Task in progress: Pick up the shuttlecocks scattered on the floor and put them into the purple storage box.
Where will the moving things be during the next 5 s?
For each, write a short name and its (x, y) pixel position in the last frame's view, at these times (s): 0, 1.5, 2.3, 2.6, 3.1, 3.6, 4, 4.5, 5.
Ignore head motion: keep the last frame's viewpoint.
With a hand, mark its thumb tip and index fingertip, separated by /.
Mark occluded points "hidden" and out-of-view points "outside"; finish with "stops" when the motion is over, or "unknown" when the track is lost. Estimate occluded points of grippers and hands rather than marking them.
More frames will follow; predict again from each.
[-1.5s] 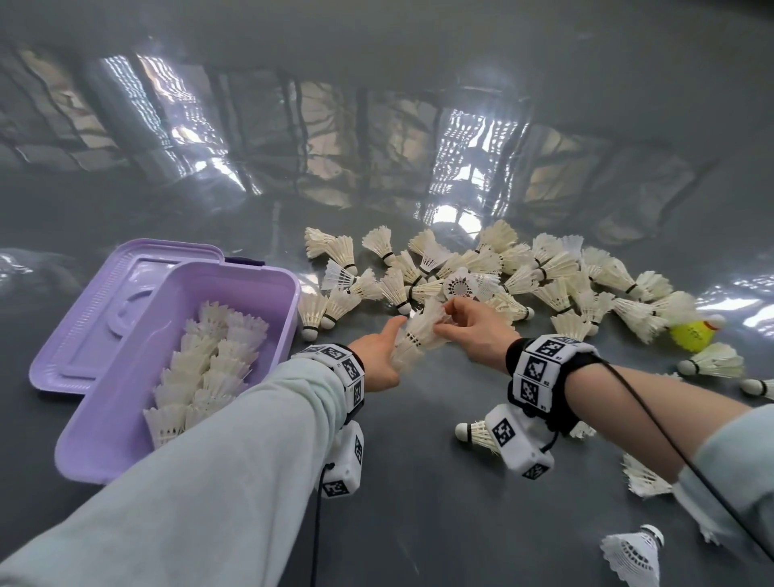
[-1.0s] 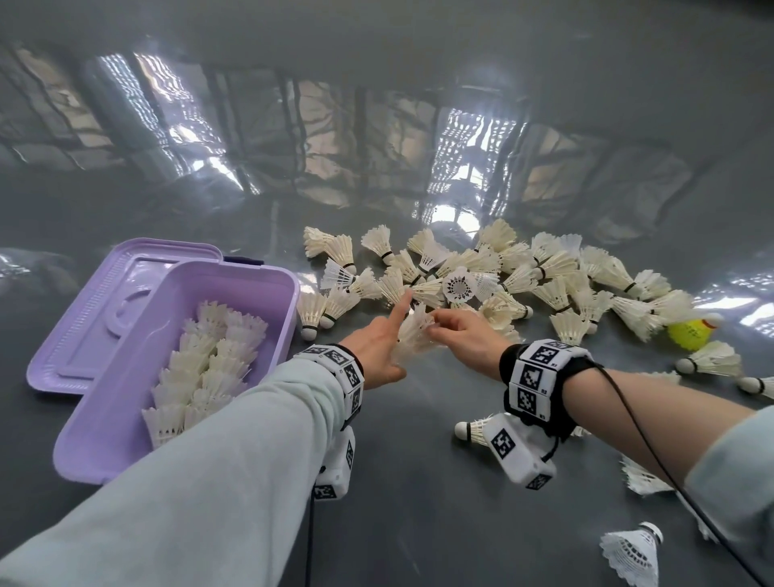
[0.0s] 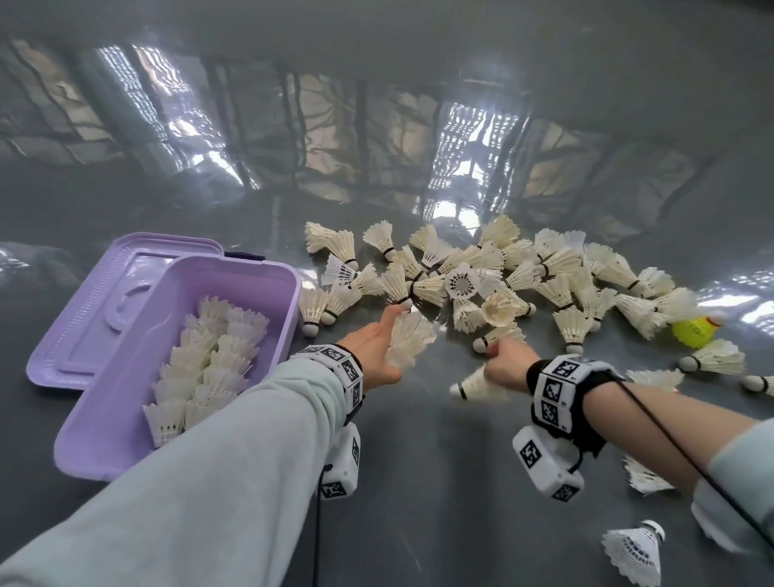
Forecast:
stack of white shuttlecocks: (406, 340) (425, 350) (408, 337) (408, 338) (415, 342) (426, 348) (421, 349) (425, 358) (417, 354)
white feather shuttlecock: (478, 386) (436, 331) hidden hidden hidden hidden hidden hidden hidden
white feather shuttlecock: (499, 310) (499, 310) (499, 310) (499, 310) (498, 305) (459, 290) (439, 306) (434, 332) hidden
left hand: (399, 374)/(406, 313) (414, 389)/(432, 306) (404, 374)/(410, 293) (403, 377)/(411, 294) (410, 378)/(419, 297) (418, 383)/(433, 302) (407, 388)/(429, 300) (408, 396)/(438, 302) (402, 391)/(419, 299)
right hand: (492, 370)/(488, 360) (443, 324)/(443, 305) (489, 341)/(489, 327) (483, 337)/(490, 310) (492, 346)/(489, 328) (469, 288)/(463, 274) (448, 303)/(439, 285) (439, 323)/(432, 304) (518, 334)/(522, 325)

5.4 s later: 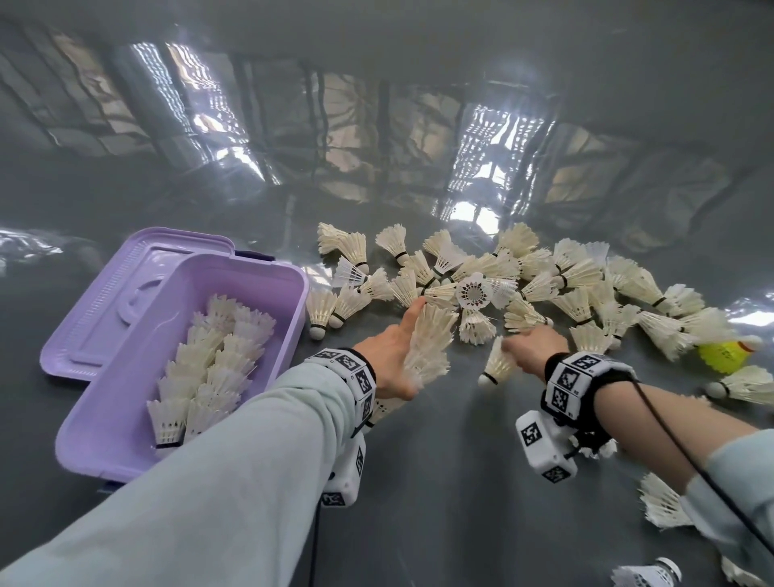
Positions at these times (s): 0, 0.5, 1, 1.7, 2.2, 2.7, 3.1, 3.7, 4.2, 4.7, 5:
stack of white shuttlecocks: (424, 352) (418, 337) (289, 252) (264, 346) (268, 351) (272, 368) (265, 397) (268, 350) stops
white feather shuttlecock: (497, 363) (425, 302) hidden hidden hidden hidden hidden hidden hidden hidden hidden
left hand: (413, 392)/(427, 296) (395, 389)/(420, 288) (283, 302)/(230, 227) (257, 393)/(245, 340) (267, 365)/(252, 364) (235, 352)/(250, 348) (225, 363)/(233, 360) (196, 371)/(203, 360) (245, 300)/(256, 310) (399, 274)/(397, 275) (425, 285)/(431, 282)
right hand: (504, 346)/(512, 359) (439, 283)/(438, 292) (312, 200)/(311, 207) (273, 319)/(272, 297) (262, 322)/(264, 308) (266, 340)/(291, 346) (240, 365)/(258, 358) (322, 278)/(322, 278) (444, 280)/(438, 269) (482, 285)/(489, 280) (459, 296)/(463, 297)

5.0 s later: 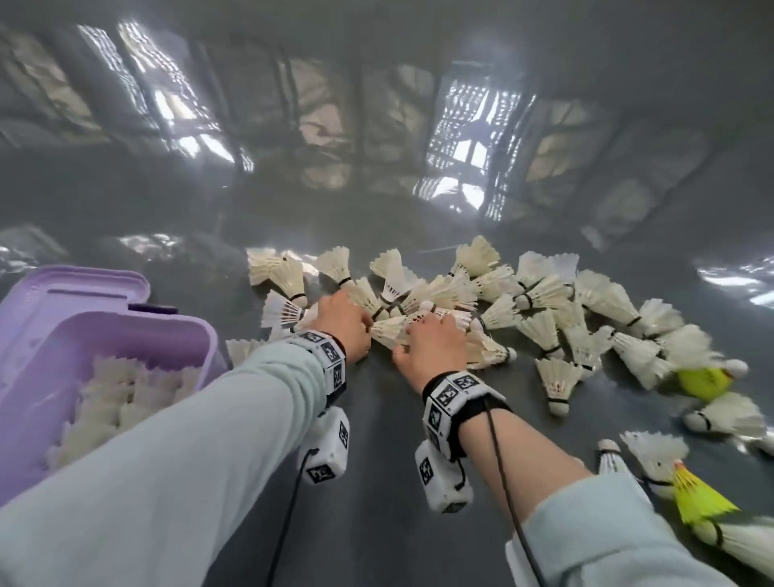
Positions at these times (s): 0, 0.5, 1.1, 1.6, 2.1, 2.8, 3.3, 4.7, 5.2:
stack of white shuttlecocks: hidden hidden (334, 324) (354, 303) (310, 329) (265, 256) (220, 205) (296, 344) (305, 340)
white plastic shuttlecock: (423, 321) (420, 295) (360, 288) (367, 287) hidden hidden hidden hidden hidden
left hand: (363, 328)/(372, 321) (357, 303)/(347, 298) (340, 353)/(334, 292) (377, 321)/(349, 265) (320, 345)/(307, 304) (274, 279)/(253, 234) (223, 239)/(205, 180) (316, 368)/(287, 283) (319, 360)/(299, 300)
right hand: (403, 339)/(410, 336) (429, 291)/(432, 301) (371, 297)/(367, 297) (378, 318)/(359, 312) (375, 325)/(371, 323) (359, 310)/(369, 302) (389, 290)/(391, 287) (297, 308)/(291, 307) (382, 318)/(378, 293)

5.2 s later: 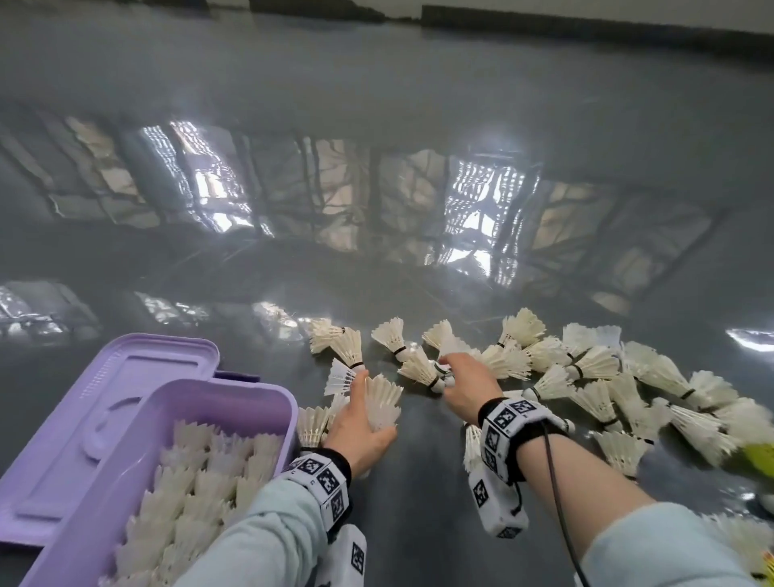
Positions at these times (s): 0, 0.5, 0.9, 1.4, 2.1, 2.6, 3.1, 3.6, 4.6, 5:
stack of white shuttlecocks: (380, 405) (376, 411) (387, 435) (404, 448) (397, 448) (399, 458) (405, 469) (393, 467) (410, 478) (399, 458)
white feather shuttlecock: (420, 369) (427, 365) (399, 384) (408, 420) hidden hidden hidden hidden hidden hidden
white plastic shuttlecock: (505, 401) (505, 401) (505, 401) (505, 401) (512, 359) (411, 399) (408, 435) hidden hidden hidden
white feather shuttlecock: (473, 445) (473, 445) (473, 445) (473, 445) (473, 445) (473, 445) (473, 445) (473, 445) (423, 425) (407, 420)
left hand: (395, 426)/(372, 367) (394, 430)/(364, 373) (401, 445)/(370, 388) (412, 466)/(394, 382) (405, 460)/(380, 394) (408, 472)/(387, 400) (415, 490)/(405, 403) (400, 489)/(388, 404) (395, 511)/(399, 416) (416, 464)/(387, 435)
right hand: (448, 385)/(440, 360) (435, 367)/(434, 369) (407, 379)/(412, 388) (406, 402)/(411, 429) (495, 375)/(493, 366) (424, 393)/(413, 395) (413, 422)/(404, 427) (475, 423)/(497, 442) (430, 425)/(417, 405) (417, 423)/(411, 405)

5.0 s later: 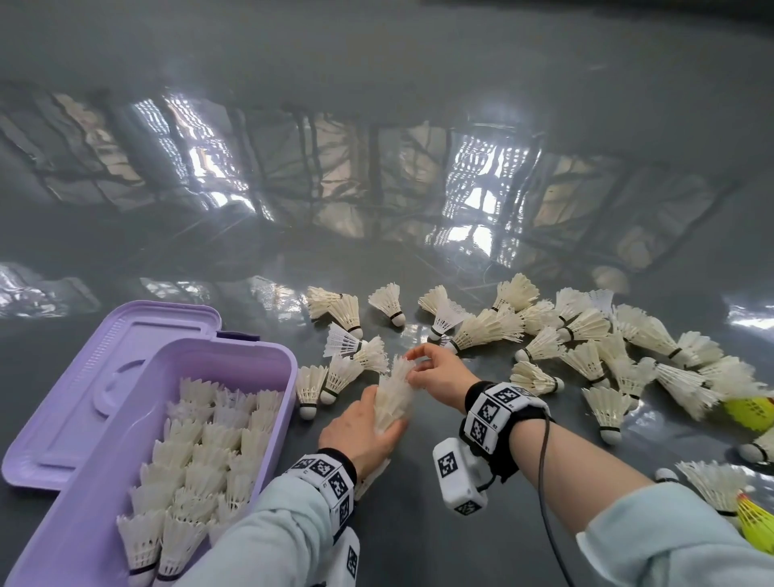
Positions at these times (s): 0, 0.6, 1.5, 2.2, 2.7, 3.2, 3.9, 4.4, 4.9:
stack of white shuttlecocks: (391, 408) (332, 316) (163, 437) (134, 469) stops
stack of white shuttlecocks: hidden hidden hidden hidden hidden (365, 386) (358, 384) (356, 415) (365, 411)
white feather shuttlecock: (371, 356) (371, 356) (371, 356) (371, 356) (371, 356) (380, 356) (361, 374) hidden hidden
white feather shuttlecock: (310, 390) (310, 390) (310, 390) (310, 390) (310, 390) (310, 390) (310, 390) (310, 390) (320, 359)
left hand: (408, 416)/(381, 392) (356, 326)/(326, 317) (185, 474)/(165, 392) (218, 392)/(190, 339) (359, 388)/(354, 378) (364, 404)/(366, 396) (368, 403)/(361, 347) (355, 420)/(345, 411) (374, 423)/(360, 392)
right hand: (410, 380)/(404, 363) (357, 282)/(346, 269) (175, 436)/(170, 382) (240, 364)/(228, 336) (394, 351)/(393, 335) (388, 355)/(384, 359) (366, 372)/(365, 377) (329, 381)/(306, 352) (335, 351)/(340, 355)

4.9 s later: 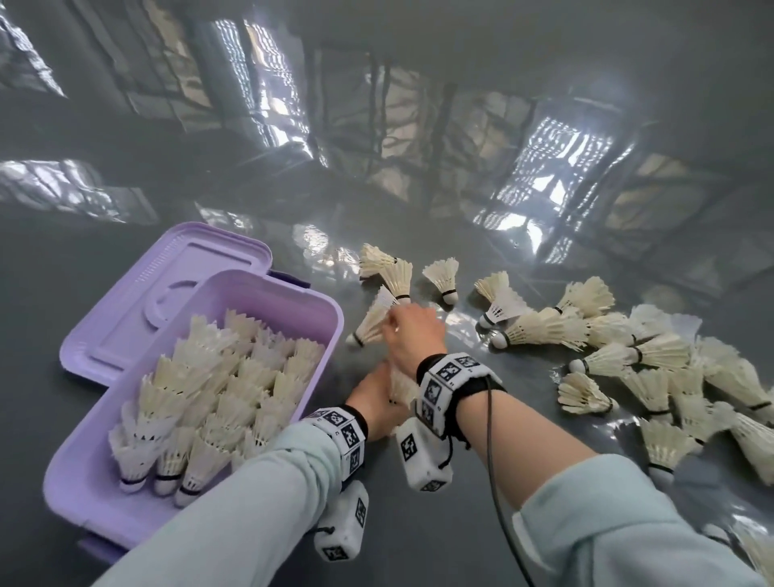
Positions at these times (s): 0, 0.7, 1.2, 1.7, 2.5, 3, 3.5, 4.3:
stack of white shuttlecocks: (402, 386) (418, 351) (439, 364) (413, 367) (410, 374) (393, 352) (393, 357) (405, 365)
white feather shuttlecock: (369, 324) (425, 336) hidden hidden hidden hidden hidden hidden
white plastic shuttlecock: (503, 307) (503, 307) (503, 307) (507, 306) (427, 336) (396, 337) hidden hidden
white plastic shuttlecock: (389, 308) (389, 308) (389, 308) (389, 308) (389, 308) (389, 308) (411, 313) (409, 338)
left hand: (409, 401)/(399, 366) (412, 380)/(419, 299) (429, 391)/(449, 310) (422, 386)/(415, 324) (420, 388)/(414, 322) (402, 362)/(386, 317) (400, 368)/(378, 324) (427, 374)/(396, 304)
right hand: (386, 320)/(388, 325) (440, 336)/(440, 340) (471, 349)/(459, 345) (505, 329)/(512, 300) (442, 333)/(444, 335) (402, 299)/(409, 283) (424, 305)/(420, 302) (410, 333)/(419, 345)

